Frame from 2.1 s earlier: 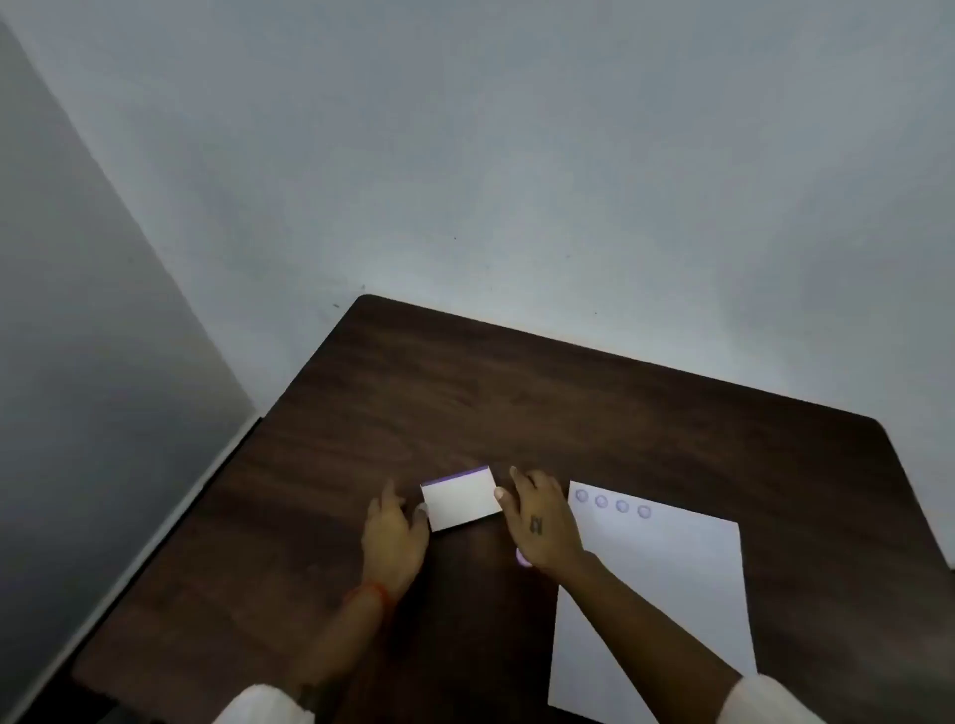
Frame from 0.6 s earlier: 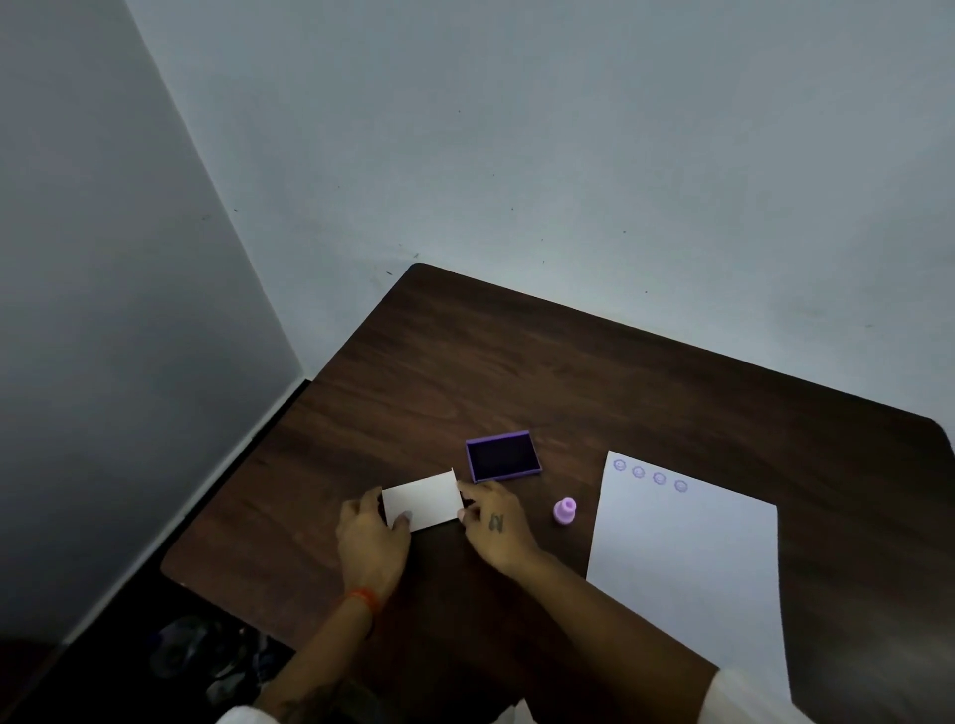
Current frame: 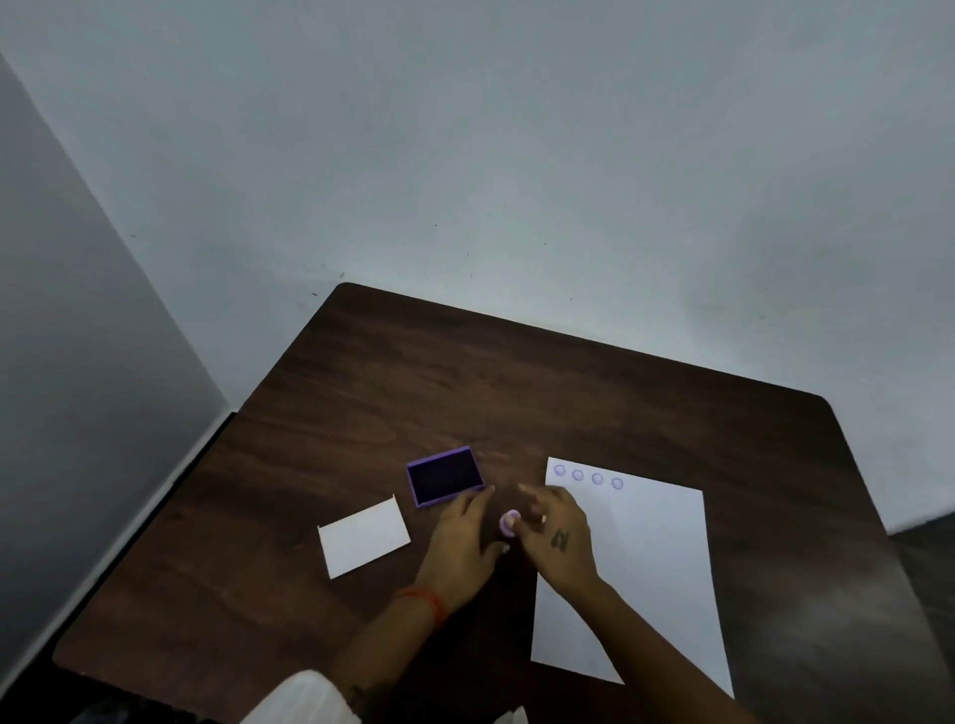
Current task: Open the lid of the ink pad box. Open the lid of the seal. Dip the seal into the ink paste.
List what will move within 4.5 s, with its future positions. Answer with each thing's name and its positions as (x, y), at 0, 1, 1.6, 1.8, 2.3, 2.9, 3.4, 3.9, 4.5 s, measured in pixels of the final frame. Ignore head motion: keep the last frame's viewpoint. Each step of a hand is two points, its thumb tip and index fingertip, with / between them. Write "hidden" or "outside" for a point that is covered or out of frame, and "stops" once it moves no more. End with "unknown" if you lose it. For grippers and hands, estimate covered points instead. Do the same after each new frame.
small pink seal stamp: (510, 521) (514, 498) (523, 484) (530, 479) (531, 467) (491, 458) (426, 484) (423, 484) (420, 470)
round pink seal cap: (507, 530) (498, 503) (493, 506) (496, 520) (486, 532) stops
left hand: (505, 540)/(493, 481) (507, 506)/(501, 489) (501, 518)/(497, 495) (504, 531)/(499, 507) (489, 543)/(486, 520) (433, 500)/(403, 442) (429, 505)/(406, 447) stops
right hand: (502, 506)/(520, 489) (502, 494)/(503, 490) (525, 487)/(517, 481) (533, 487)/(523, 479) (536, 477)/(526, 463) (492, 469)/(484, 450) (433, 488)/(420, 475) (430, 494)/(419, 465) (433, 477)/(424, 468)

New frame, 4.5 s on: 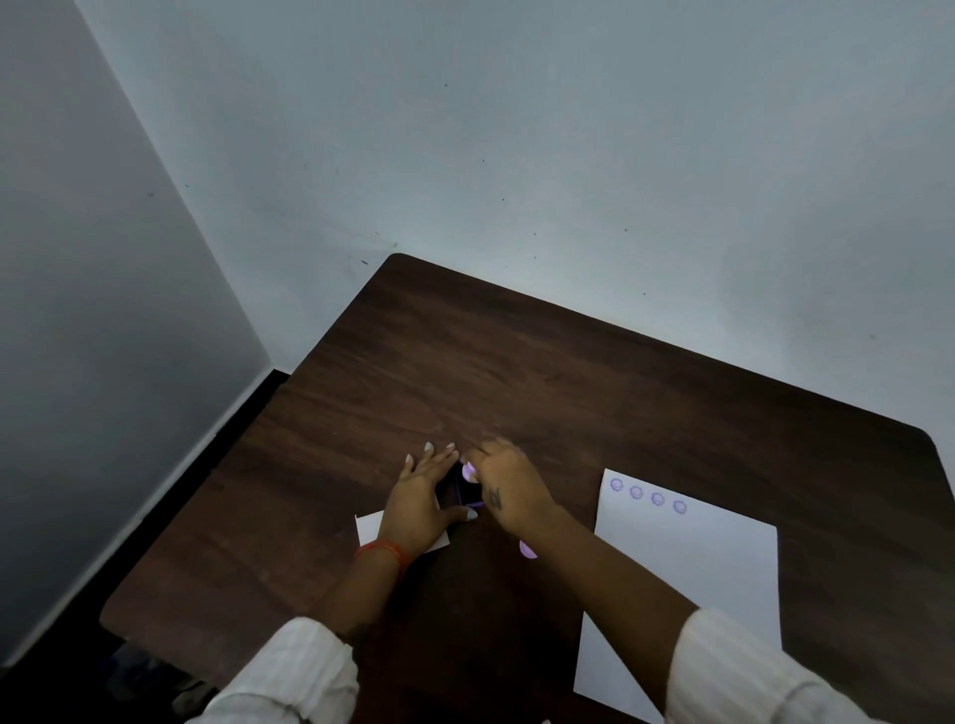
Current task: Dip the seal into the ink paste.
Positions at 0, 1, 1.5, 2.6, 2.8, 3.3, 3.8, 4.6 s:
small pink seal stamp: (470, 472) (471, 473) (469, 482) (484, 484) (486, 482) (501, 479) (506, 476) (512, 475)
right hand: (482, 478)/(472, 466) (480, 472)/(480, 483) (477, 489)/(466, 469) (489, 479)/(482, 476) (492, 476)/(486, 478) (502, 474)/(498, 469) (510, 468)/(504, 475) (513, 467)/(508, 463)

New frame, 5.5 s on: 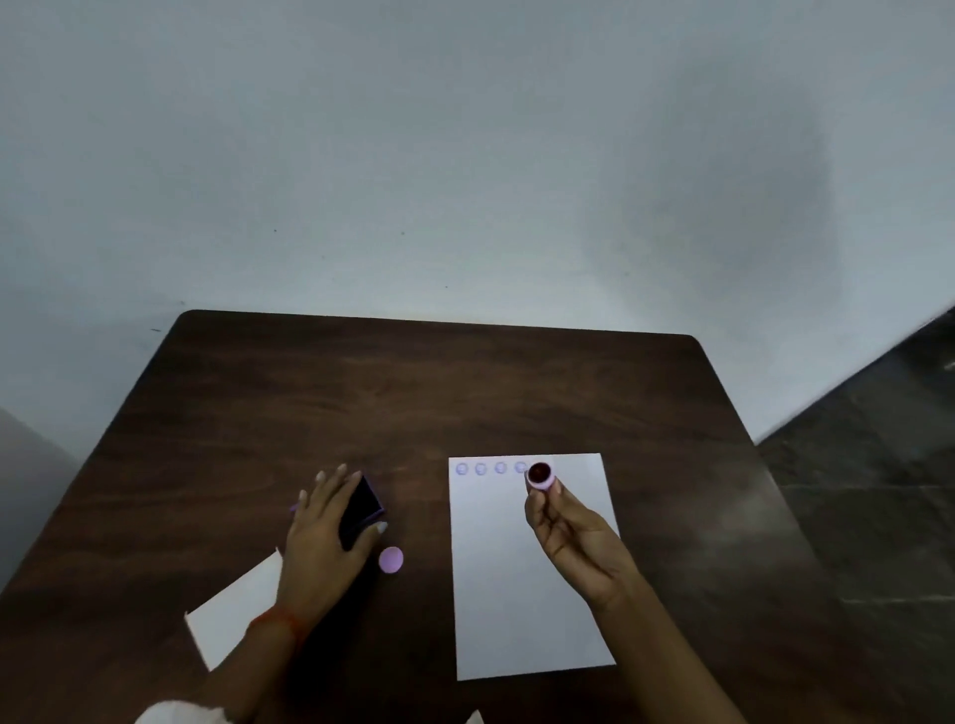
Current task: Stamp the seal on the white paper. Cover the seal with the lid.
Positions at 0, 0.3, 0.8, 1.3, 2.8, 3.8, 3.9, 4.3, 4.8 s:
small pink seal stamp: (542, 478) (561, 463) (547, 459) (544, 465) (537, 469) (521, 539) (517, 543) (513, 545) (441, 552)
round pink seal cap: (391, 560) (391, 560) (391, 560) (391, 560) (391, 560) (391, 560) (397, 556) (403, 552) (419, 560)
left hand: (381, 524)/(358, 469) (489, 501)/(478, 445) (521, 506)/(508, 444) (521, 509)/(510, 444) (521, 509)/(510, 446) (418, 567)/(400, 519) (414, 562)/(400, 525) (418, 559)/(411, 532) (429, 565)/(427, 536)
right hand: (549, 485)/(528, 470) (562, 471)/(553, 456) (538, 448)/(543, 455) (534, 470)/(540, 453) (528, 468)/(534, 452) (526, 543)/(513, 534) (524, 549)/(509, 536) (514, 548)/(505, 540) (428, 546)/(432, 533)

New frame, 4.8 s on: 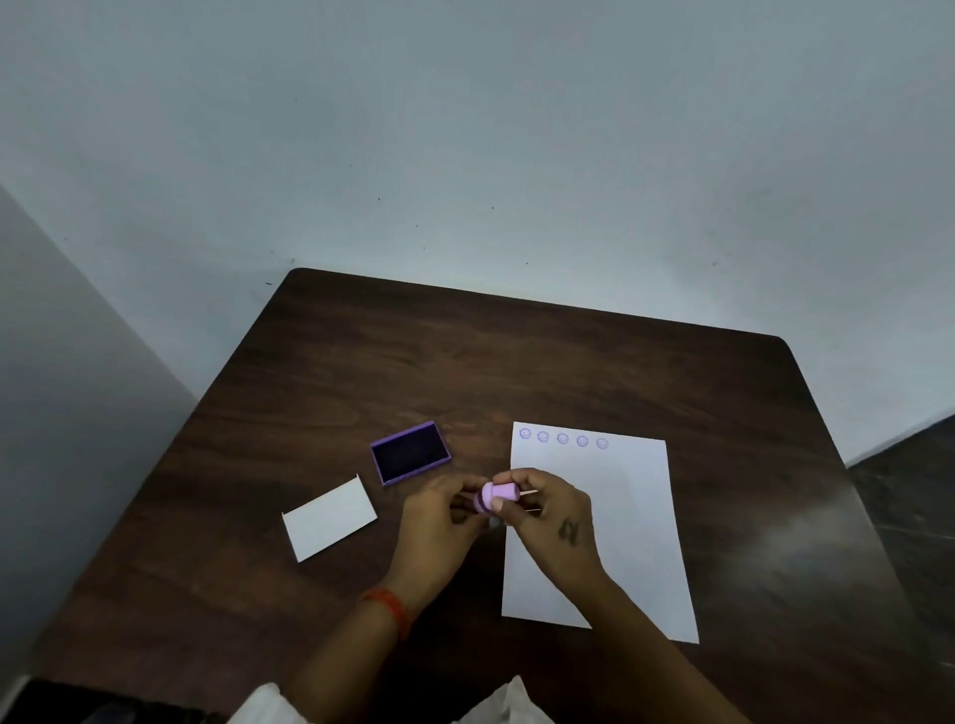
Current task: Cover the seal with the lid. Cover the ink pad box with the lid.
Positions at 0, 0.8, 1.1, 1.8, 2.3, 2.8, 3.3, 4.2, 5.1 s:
white ink pad lid: (330, 519) (330, 519) (330, 519) (330, 519) (330, 519) (330, 519) (330, 517) (409, 446) (413, 458)
small pink seal stamp: (503, 494) (495, 507) (495, 500) (493, 497) (480, 481) (468, 485) stops
left hand: (491, 504)/(491, 479) (487, 515)/(480, 485) (489, 509)/(488, 493) (485, 508)/(485, 490) (458, 518)/(448, 476) (428, 515)/(419, 481) (305, 545)/(265, 520) (388, 462)/(362, 446) (386, 475)/(369, 456)
right hand: (492, 486)/(496, 477) (483, 505)/(481, 499) (488, 490)/(483, 496) (475, 493)/(475, 494) (475, 470)/(474, 490) (446, 477)/(472, 455) (356, 526)/(368, 484) (436, 442)/(441, 432) (441, 449)/(447, 441)

